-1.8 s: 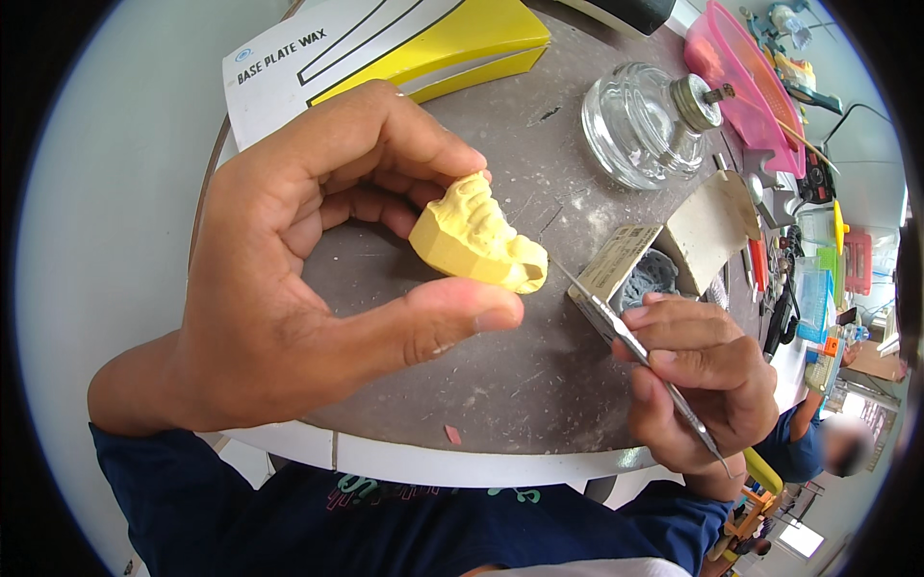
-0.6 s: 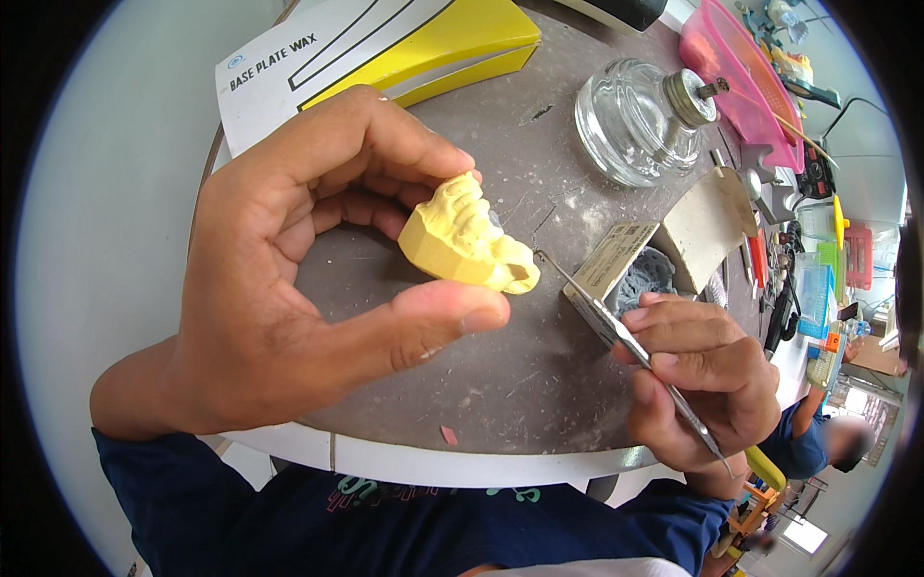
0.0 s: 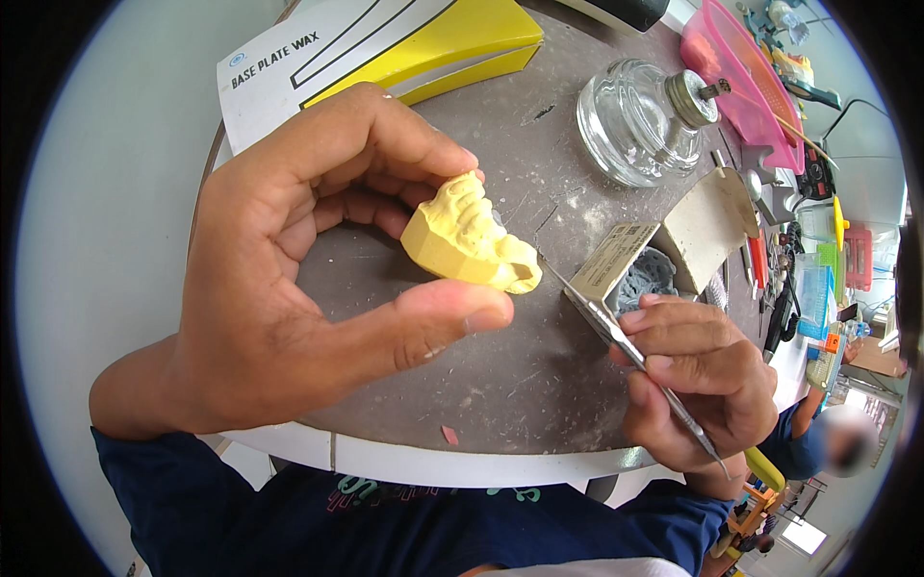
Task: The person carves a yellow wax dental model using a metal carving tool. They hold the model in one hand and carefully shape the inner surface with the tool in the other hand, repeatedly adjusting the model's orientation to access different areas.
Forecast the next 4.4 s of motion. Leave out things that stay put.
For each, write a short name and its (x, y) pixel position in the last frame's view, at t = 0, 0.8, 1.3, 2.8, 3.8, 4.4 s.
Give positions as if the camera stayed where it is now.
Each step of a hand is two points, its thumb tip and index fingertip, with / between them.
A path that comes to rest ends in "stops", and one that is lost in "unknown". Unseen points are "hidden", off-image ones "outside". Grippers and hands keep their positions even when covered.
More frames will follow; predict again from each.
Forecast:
yellow dental model with gray wax teeth: (466, 240) (467, 242) (463, 274) (468, 268) hidden hidden
metal carving tool: (635, 356) (638, 353) (827, 248) (802, 258) (633, 364) (635, 359)
right hand: (616, 372)/(656, 363) (625, 369)/(663, 358) (832, 289)/(835, 259) (797, 295)/(809, 271) (631, 378)/(655, 364) (636, 377)/(658, 362)

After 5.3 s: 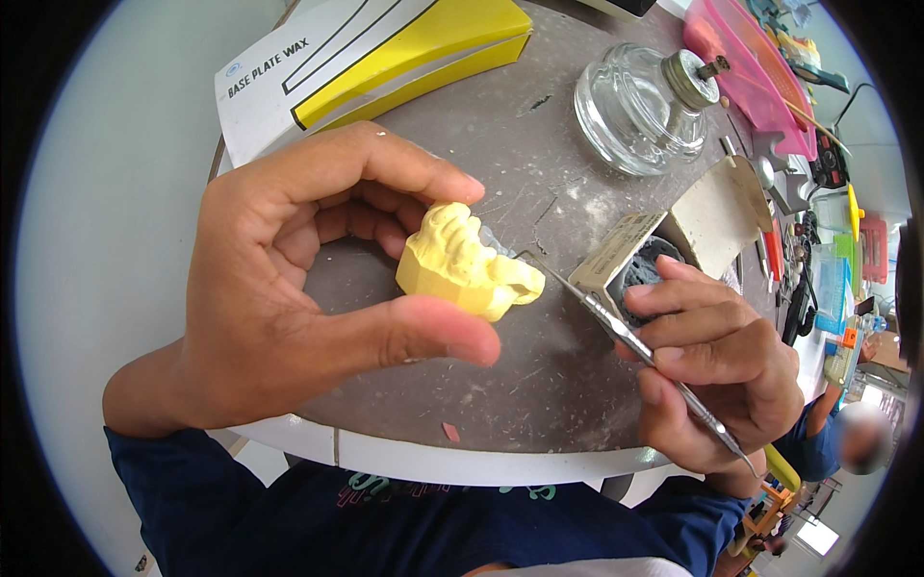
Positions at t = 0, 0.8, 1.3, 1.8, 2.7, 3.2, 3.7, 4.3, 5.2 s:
metal carving tool: (647, 356) (644, 359) (641, 357) (643, 363) (648, 362) (647, 349) (723, 342) (820, 211) (782, 320)
right hand: (645, 369)/(671, 357) (643, 370)/(662, 359) (639, 371)/(662, 358) (643, 374)/(666, 359) (651, 377)/(671, 362) (648, 367)/(666, 357) (729, 374)/(759, 338) (823, 217)/(819, 196) (777, 348)/(788, 318)

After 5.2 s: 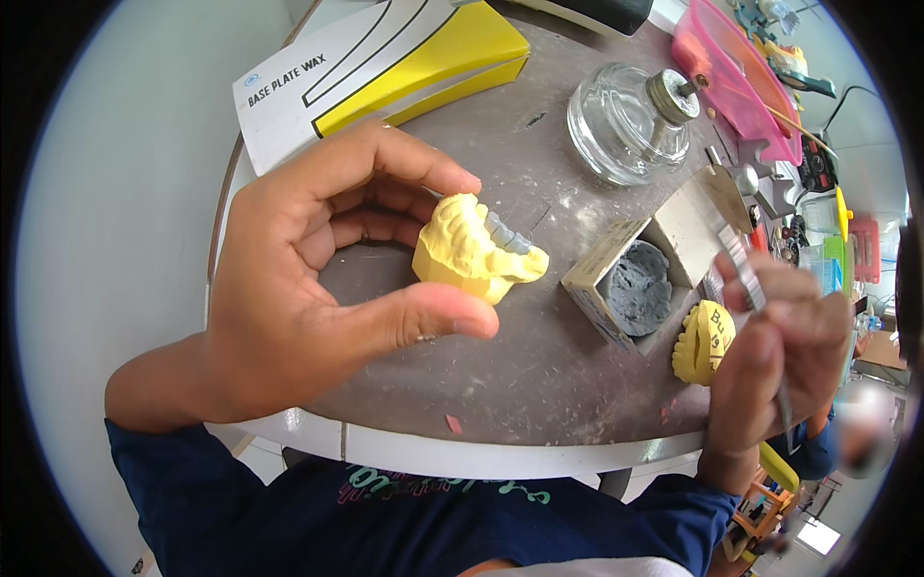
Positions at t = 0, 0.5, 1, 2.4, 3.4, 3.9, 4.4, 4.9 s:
metal carving tool: (759, 303) (641, 332) (639, 328) (648, 324) (648, 323) (738, 304) (789, 192) (786, 194)
right hand: (755, 327)/(765, 302) (642, 348)/(664, 333) (637, 344)/(662, 330) (644, 340)/(667, 323) (642, 337)/(667, 323) (738, 326)/(756, 305) (796, 205)/(790, 187) (798, 211)/(788, 188)

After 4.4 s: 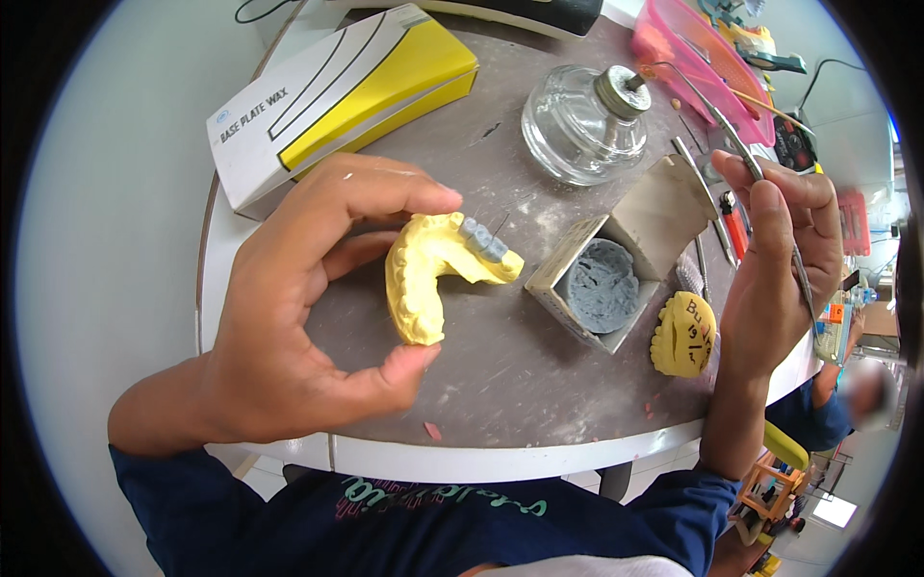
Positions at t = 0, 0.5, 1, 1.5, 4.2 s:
yellow dental model with gray wax teeth: (433, 263) (433, 260) (422, 243) (428, 239) hidden
metal carving tool: (758, 176) (755, 179) (633, 317) (614, 313) (610, 315)
left hand: (394, 346)/(441, 199) (393, 339)/(453, 203) (453, 315)/(409, 175) (448, 310)/(414, 178) unknown
right hand: (767, 189)/(759, 171) (769, 195)/(757, 173) (640, 343)/(666, 316) (614, 331)/(637, 313) (609, 334)/(633, 317)

